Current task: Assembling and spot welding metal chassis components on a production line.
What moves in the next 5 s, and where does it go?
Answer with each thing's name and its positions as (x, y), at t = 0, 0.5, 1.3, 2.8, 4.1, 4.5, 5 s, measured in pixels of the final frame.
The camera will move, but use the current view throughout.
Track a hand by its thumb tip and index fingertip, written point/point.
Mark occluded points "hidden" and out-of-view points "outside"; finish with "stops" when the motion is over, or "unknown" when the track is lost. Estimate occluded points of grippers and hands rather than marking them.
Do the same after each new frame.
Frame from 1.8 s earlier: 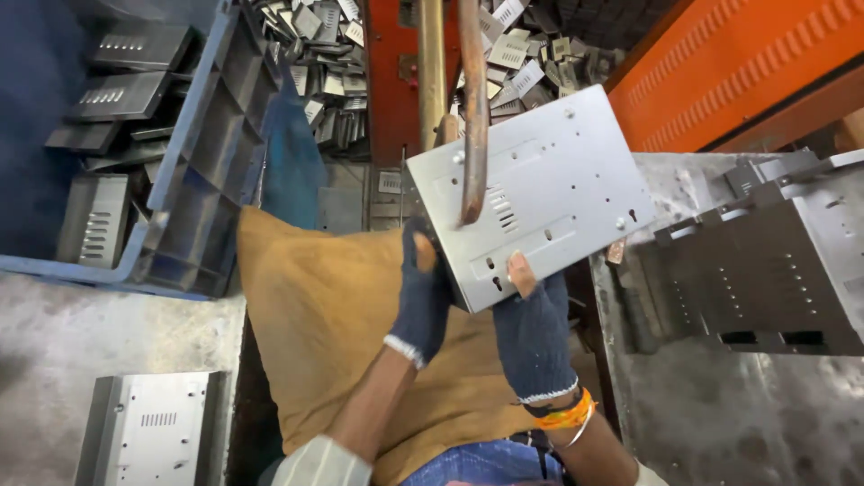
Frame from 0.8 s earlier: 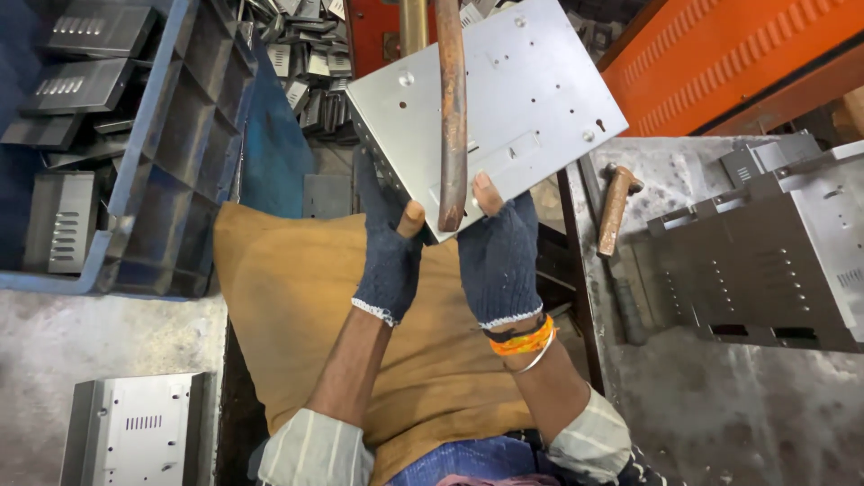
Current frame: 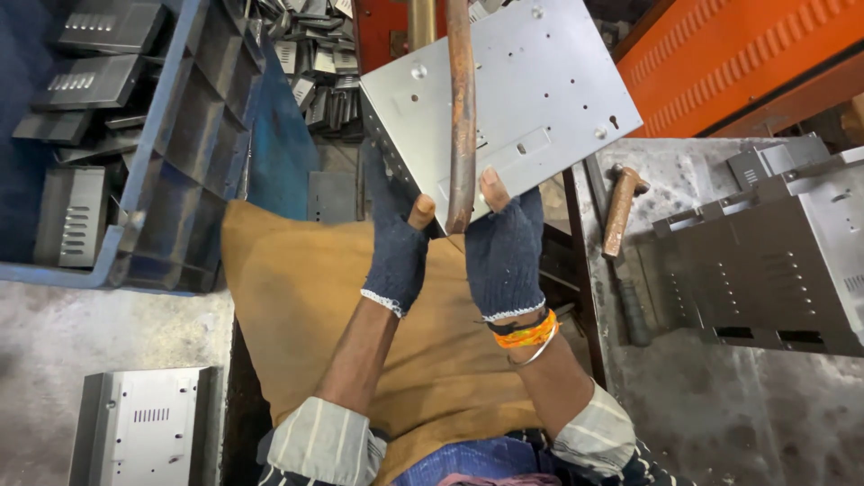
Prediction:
perforated sheet-metal chassis: (499, 115) (501, 131) (524, 135) (490, 118) (463, 207) (531, 173) (532, 180)
left hand: (429, 205)/(374, 143) (399, 193)/(358, 144) (419, 216)/(438, 180) (418, 235)/(393, 169) (411, 187)/(362, 163) (451, 222)/(411, 136) (447, 230)/(422, 139)
right hand: (489, 183)/(488, 157) (512, 200)/(510, 160) (551, 185)/(557, 144) (541, 146)/(523, 109) (517, 174)/(532, 142) (489, 161)/(515, 189) (487, 166)/(518, 196)

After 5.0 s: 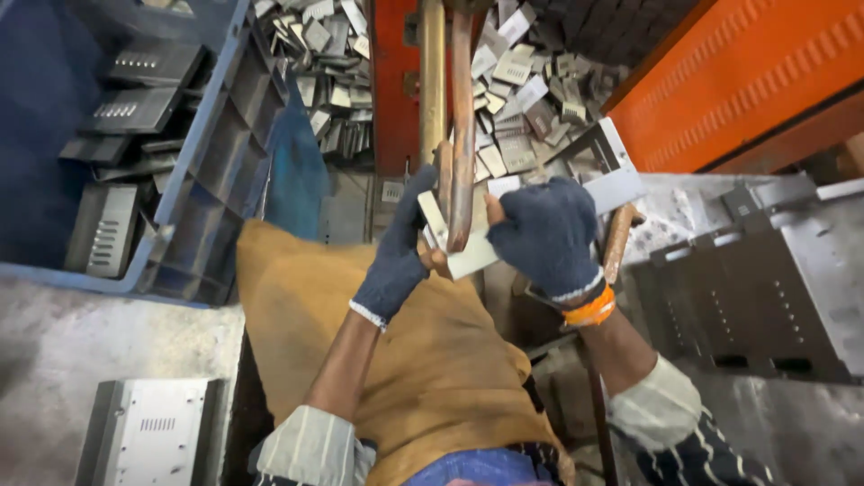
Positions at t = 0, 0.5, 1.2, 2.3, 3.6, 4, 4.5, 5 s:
perforated sheet-metal chassis: (527, 209) (540, 241) (384, 314) (398, 190) outside outside outside (712, 329)
left hand: (448, 252)/(428, 169) (418, 232)/(421, 159) (425, 252)/(397, 275) (447, 204)/(421, 203) (859, 437)/outside (652, 334)/(643, 333) (596, 312)/(595, 313) (294, 333)/(283, 321)
right hand: (485, 195)/(514, 223) (489, 200)/(513, 225) (516, 280)/(522, 244) (495, 237)/(500, 188) outside outside outside (351, 358)/(356, 346)

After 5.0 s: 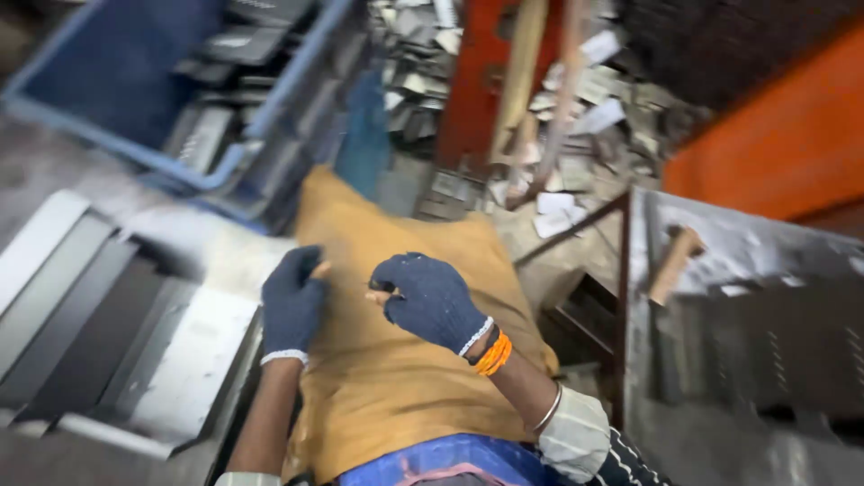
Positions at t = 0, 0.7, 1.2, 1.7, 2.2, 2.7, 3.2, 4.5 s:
perforated sheet-metal chassis: (189, 364) (194, 359) (255, 131) (331, 112) (338, 123) (342, 132) (330, 114) (718, 171)
small louvered metal plate: (246, 45) (246, 45) (246, 45) (246, 45) (222, 71) (235, 76) (246, 119) (424, 213)
left hand: (327, 272)/(319, 259) (228, 352)/(205, 358) (90, 80)/(93, 67) (229, 97)/(226, 90) (232, 129)/(222, 108) (247, 100)/(243, 57) (249, 137)/(240, 104) (409, 195)/(460, 191)
right hand: (376, 303)/(383, 293) (252, 356)/(192, 302) (341, 227)/(362, 190) (370, 188)/(407, 179) (372, 191)/(411, 179) (381, 205)/(417, 172) (370, 192)/(410, 180) (716, 216)/(716, 181)

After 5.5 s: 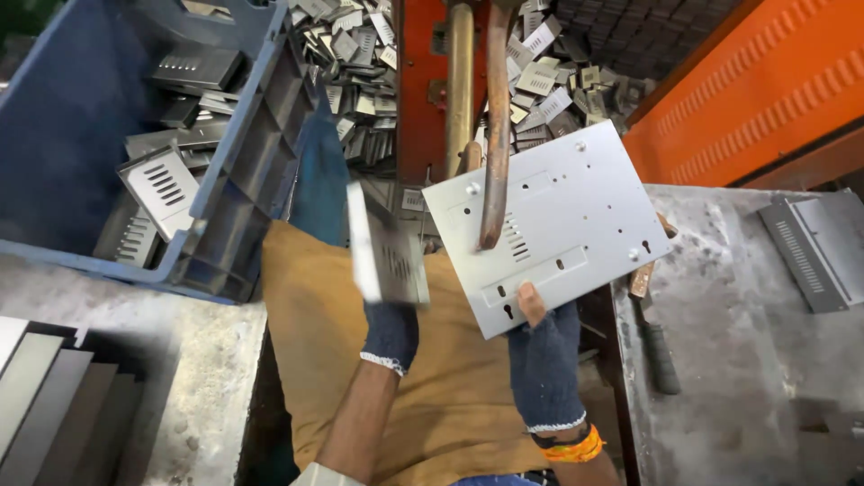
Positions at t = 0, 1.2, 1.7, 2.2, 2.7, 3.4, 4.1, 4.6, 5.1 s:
perforated sheet-metal chassis: (547, 227) (527, 214) (534, 169) (535, 161) (536, 156) (525, 199) (536, 173) (540, 169) (536, 159)
small louvered metal plate: (387, 250) (427, 250) (433, 197) (434, 184) (427, 184) (477, 277) (496, 274) (505, 269) (520, 266)
left hand: (374, 259)/(406, 246) (461, 282)/(405, 221) (468, 240)/(409, 162) (466, 224)/(418, 148) (391, 175)/(421, 141) (437, 235)/(451, 192) (439, 237)/(457, 208) (440, 249)/(456, 206) (485, 262)/(462, 199)
right hand: (529, 289)/(540, 254) (529, 277)/(534, 241) (522, 226)/(528, 194) (517, 221)/(532, 184) (516, 224)/(534, 181) (579, 225)/(555, 203) (572, 211)/(568, 180) (578, 200)/(575, 162) (586, 181)/(570, 148)

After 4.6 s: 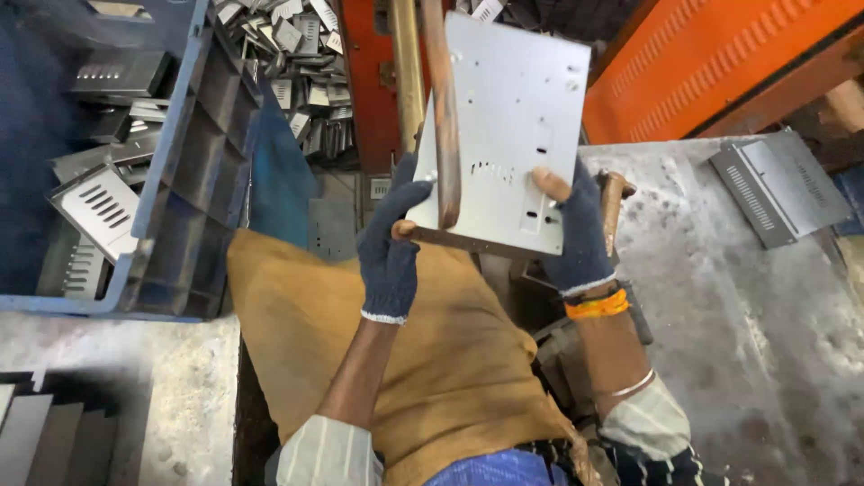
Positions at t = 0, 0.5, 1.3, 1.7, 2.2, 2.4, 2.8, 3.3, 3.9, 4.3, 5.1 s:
perforated sheet-metal chassis: (499, 138) (493, 129) (463, 131) (450, 130) (472, 136) (458, 189) (513, 194) (530, 175) (529, 163) (487, 290) (376, 190)
small louvered metal plate: (475, 243) (492, 238) (456, 243) (441, 241) (450, 238) (443, 230) (426, 210) (421, 242) (416, 285) (412, 310) hidden
left hand: (408, 232)/(420, 186) (457, 239)/(425, 179) (407, 245)/(380, 188) (386, 245)/(362, 192) (402, 222)/(354, 198) (408, 223)/(379, 219) (447, 217)/(415, 150) (446, 228)/(420, 148) (433, 209)/(416, 132) (316, 289)/(356, 256) (447, 187)/(410, 204)
right hand: (540, 165)/(534, 127) (546, 145)/(528, 113) (515, 149)/(501, 114) (496, 150)/(477, 120) (523, 167)/(493, 150) (511, 202)/(523, 173) (483, 169)/(504, 191) (480, 169)/(513, 193) (480, 161)/(513, 185) (486, 253)/(511, 282) (465, 242)/(477, 170)

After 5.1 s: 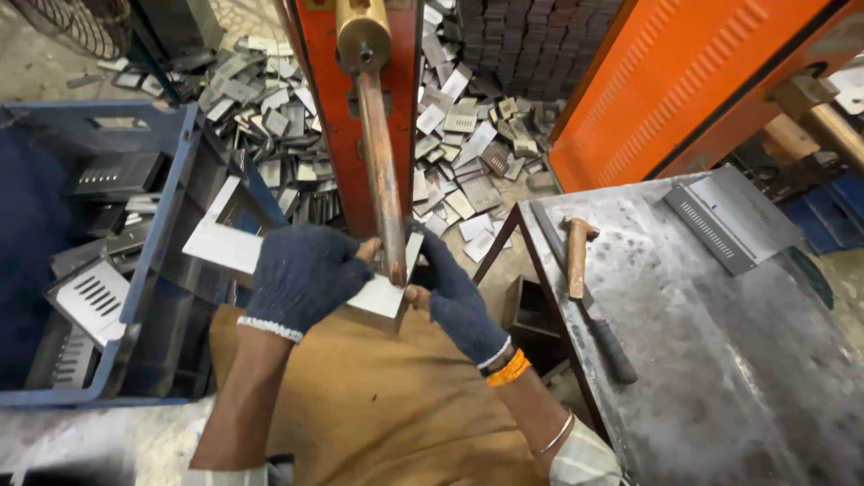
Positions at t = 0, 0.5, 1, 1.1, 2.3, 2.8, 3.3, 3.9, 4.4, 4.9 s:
perforated sheet-metal chassis: (304, 257) (305, 248) (313, 239) (318, 238) (660, 290) (703, 277) (624, 291) (624, 291) (624, 291) hidden
left hand: (379, 247)/(350, 265) (379, 262)/(354, 264) (379, 263)/(360, 257) (379, 257)/(361, 254) (643, 372)/(672, 355) (562, 333)/(561, 325) (262, 358)/(268, 335) outside outside outside
right hand: (405, 295)/(414, 228) (402, 295)/(414, 227) (409, 292)/(418, 233) (412, 288)/(418, 233) (721, 283)/(705, 313) (644, 293)/(654, 276) (318, 383)/(305, 361) (208, 446)/(182, 403) (123, 484)/(62, 436) (73, 469)/(24, 418)

